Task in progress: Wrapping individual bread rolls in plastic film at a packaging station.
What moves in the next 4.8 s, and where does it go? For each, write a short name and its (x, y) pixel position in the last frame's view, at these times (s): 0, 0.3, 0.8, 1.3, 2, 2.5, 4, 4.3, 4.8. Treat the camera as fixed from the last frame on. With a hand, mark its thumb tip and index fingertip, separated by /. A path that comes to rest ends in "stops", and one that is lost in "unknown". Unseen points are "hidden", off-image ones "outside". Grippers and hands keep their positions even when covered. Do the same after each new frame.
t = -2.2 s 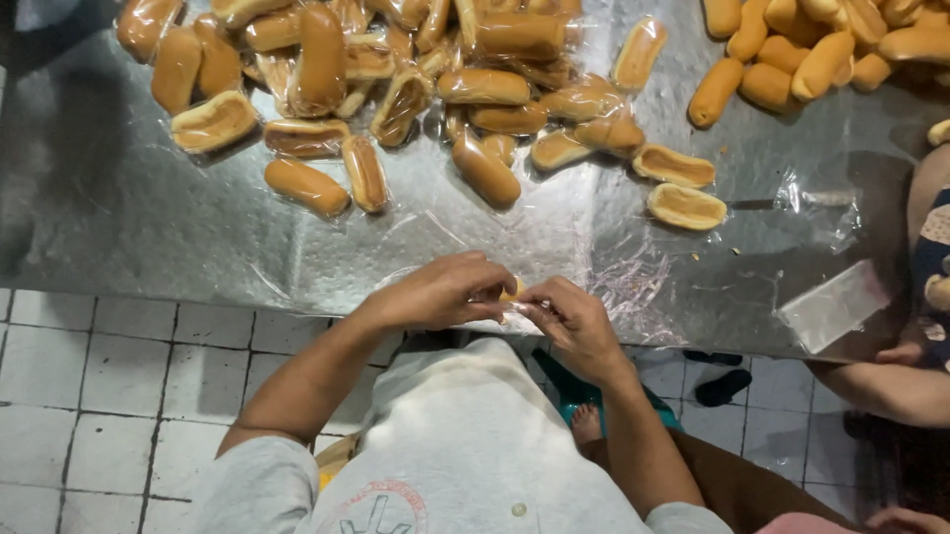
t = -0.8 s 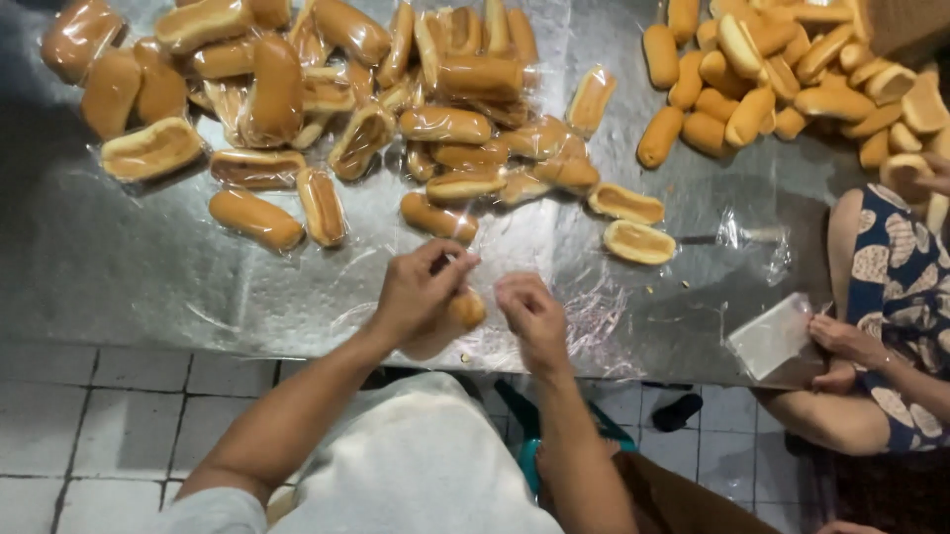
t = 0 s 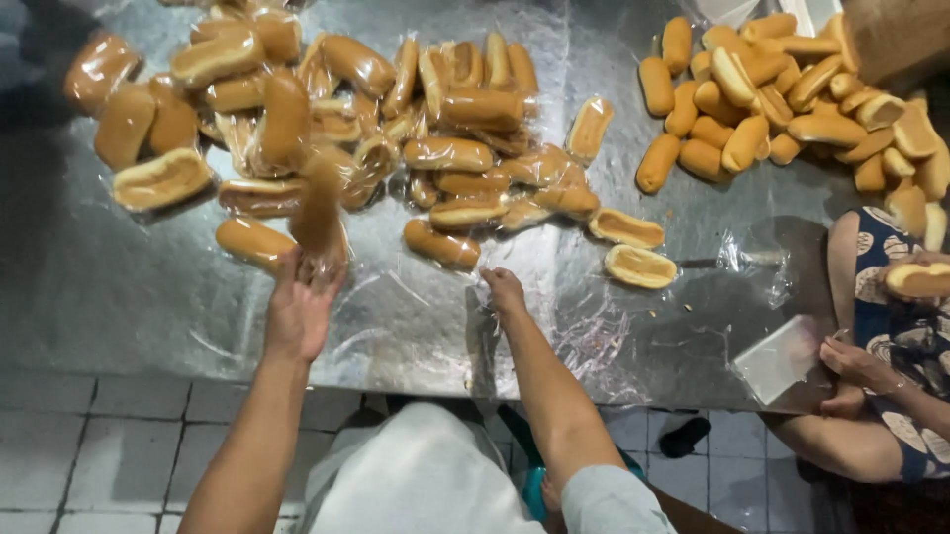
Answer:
bread roll in plastic film: (318, 208) (156, 144) stops
bread roll in plastic film: (442, 245) (468, 259) (462, 350) (398, 332) (434, 346) (424, 326) (287, 145) stops
bread roll in plastic film: (468, 214) (468, 214) (468, 214) (468, 214) (468, 214) (468, 214) (464, 267) (485, 325) (471, 345)
left hand: (305, 255)/(314, 242) (390, 302)/(384, 283) (453, 334)/(452, 328) (460, 357)/(472, 344) (454, 282)/(444, 287) (430, 254)/(424, 260) (458, 276)/(456, 250) (466, 315)/(487, 304) (461, 342)/(467, 327)
right hand: (483, 266)/(494, 271) (462, 270)/(457, 261) (496, 348)/(485, 340) (448, 372)/(454, 366) (490, 314)/(491, 312) (469, 290)/(473, 287) (543, 365)/(542, 367) (550, 295)/(542, 278) (477, 348)/(478, 334)

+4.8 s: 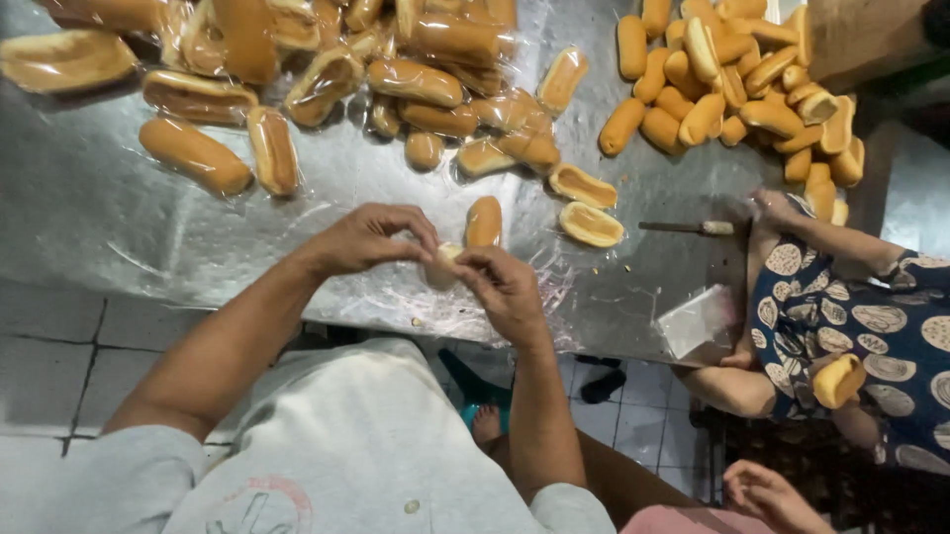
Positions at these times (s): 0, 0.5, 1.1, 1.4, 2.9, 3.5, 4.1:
bread roll in plastic film: (444, 266) (464, 274) (435, 266) (413, 234) hidden outside outside
bread roll in plastic film: (482, 224) (482, 224) (482, 224) (482, 224) (430, 343) (438, 305) (445, 269)
left hand: (431, 265)/(438, 251) (466, 281)/(460, 278) (441, 211)/(434, 213) (406, 205)/(398, 210) (432, 316)/(434, 311) (432, 296)/(418, 290) (458, 226)/(454, 223)
right hand: (449, 270)/(451, 256) (461, 290)/(470, 281) (483, 265)/(488, 239) (448, 231)/(451, 233) (455, 322)/(452, 315) (425, 302)/(434, 296) (552, 297)/(546, 279)

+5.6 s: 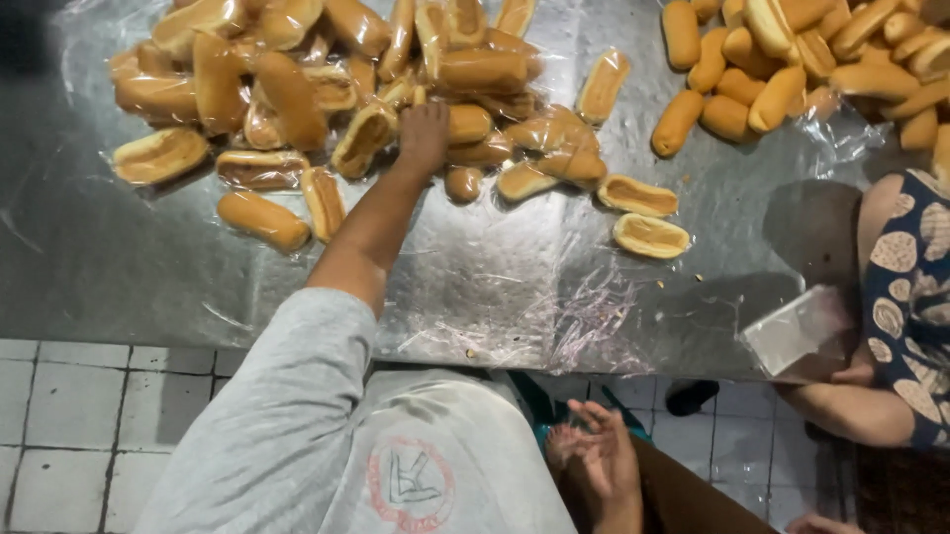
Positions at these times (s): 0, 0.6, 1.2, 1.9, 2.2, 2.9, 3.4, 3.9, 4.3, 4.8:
bread roll in plastic film: (457, 123) (501, 309) (450, 308) (457, 327) (465, 326) (463, 335) (458, 328) (451, 339) (492, 322) (469, 351)
left hand: (441, 145)/(443, 108) (484, 288)/(512, 284) (464, 322)/(460, 281) (463, 362)/(469, 318) (468, 361)/(472, 318) (460, 355)/(462, 316) (468, 358)/(466, 326) (464, 352)/(455, 316) (495, 321)/(501, 275) (480, 366)/(486, 298)
right hand: (594, 415)/(575, 410) (504, 324)/(515, 296) (486, 314)/(504, 279) (473, 337)/(484, 300) (480, 335)/(483, 322) (464, 344)/(476, 339) (655, 337)/(670, 299) (459, 332)/(473, 277) (518, 312)/(530, 277) (499, 340)/(510, 337)

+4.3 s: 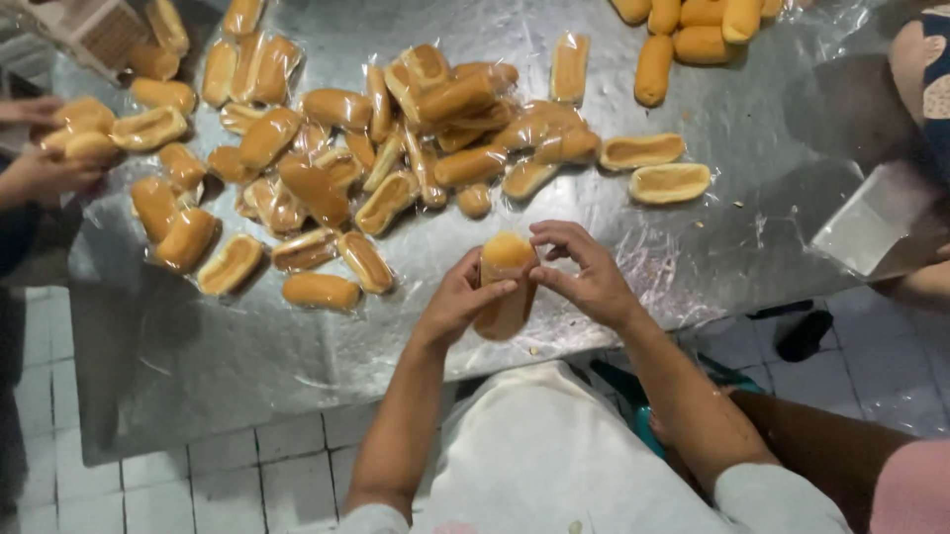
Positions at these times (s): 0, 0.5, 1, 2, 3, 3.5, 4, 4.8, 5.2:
bread roll in plastic film: (505, 285) (491, 322) (485, 320) (487, 303) (487, 323) (483, 254) (494, 272) (474, 275) (469, 296)
left hand: (515, 288)/(508, 248) (518, 333)/(505, 274) (509, 344)/(506, 299) (503, 317)/(498, 310) (503, 278)/(501, 272) (491, 279)/(493, 274) (501, 293)/(500, 287) (497, 293)/(497, 287) (507, 299)/(508, 284)
right hand: (528, 270)/(528, 237) (524, 303)/(534, 298) (516, 335)/(525, 310) (525, 318)/(522, 313) (525, 285)/(523, 280) (535, 265)/(533, 263) (542, 291)/(539, 283) (526, 291)/(522, 288) (511, 312)/(518, 303)

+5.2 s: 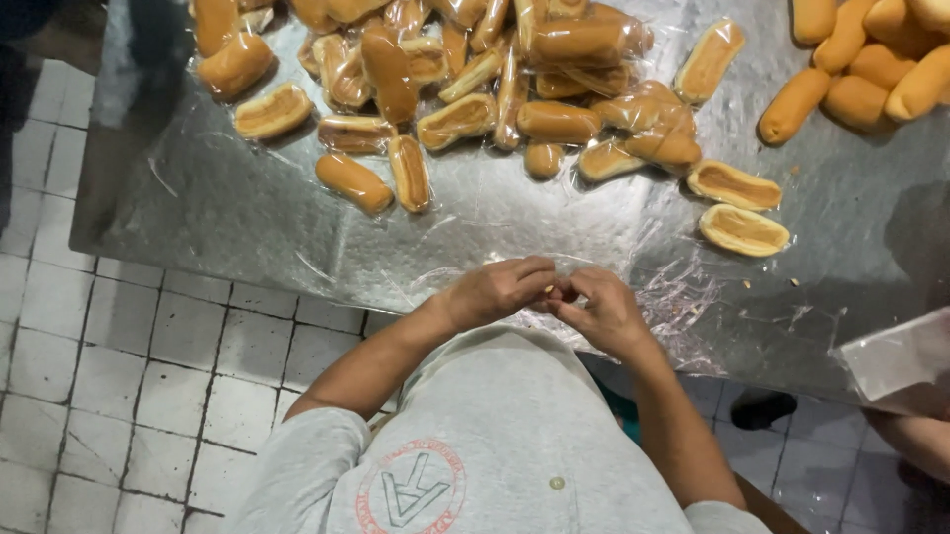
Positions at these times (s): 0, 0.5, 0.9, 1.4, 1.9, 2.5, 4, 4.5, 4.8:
bread roll in plastic film: (546, 297) (580, 263) (572, 250) (589, 249) (575, 270) (410, 17) outside stops
bread roll in plastic film: (610, 159) (610, 159) (610, 159) (610, 159) (610, 159) (610, 159) (564, 251) stops
left hand: (552, 291)/(560, 277) (581, 226)/(576, 216) (577, 213)/(571, 215) (575, 238)/(565, 234) (552, 318)/(563, 289) (475, 215)/(476, 210) (541, 260)/(545, 252) (544, 275)/(539, 266) (545, 268)/(545, 263)
right hand: (548, 304)/(558, 298) (689, 279)/(700, 261) (607, 238)/(603, 236) (607, 250)/(609, 248) (562, 302)/(568, 304) (600, 167)/(596, 180) (569, 269)/(570, 266) (542, 276)/(548, 269) (548, 281)/(558, 284)

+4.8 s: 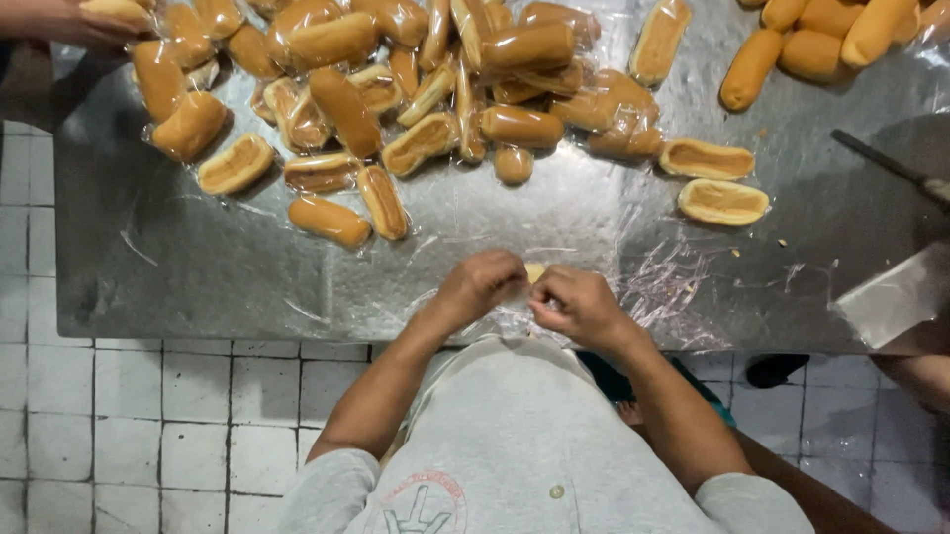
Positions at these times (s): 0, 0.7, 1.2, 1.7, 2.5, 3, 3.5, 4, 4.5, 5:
bread roll in plastic film: (533, 276) (521, 257) (525, 260) (528, 239) (315, 70) (228, 95) stops
bread roll in plastic film: (521, 126) (521, 126) (521, 126) (521, 126) (527, 122) (505, 250) (531, 289) (528, 260) (521, 284) (510, 274)
left hand: (527, 286)/(526, 282) (520, 267)/(517, 260) (504, 245)/(501, 244) (514, 229)/(505, 229) (435, 249)/(431, 238) (520, 236)/(508, 222) (533, 285)/(534, 270) (525, 268)/(525, 261) (521, 278)/(520, 272) (511, 279)/(512, 270)
right hand: (532, 300)/(543, 300) (521, 274)/(526, 267) (645, 245)/(636, 250) (552, 240)/(554, 238) (538, 165)/(550, 133) (507, 286)/(532, 257) (535, 287)/(533, 280) (554, 284)/(555, 279) (524, 308)/(538, 304) (512, 298)/(525, 297)

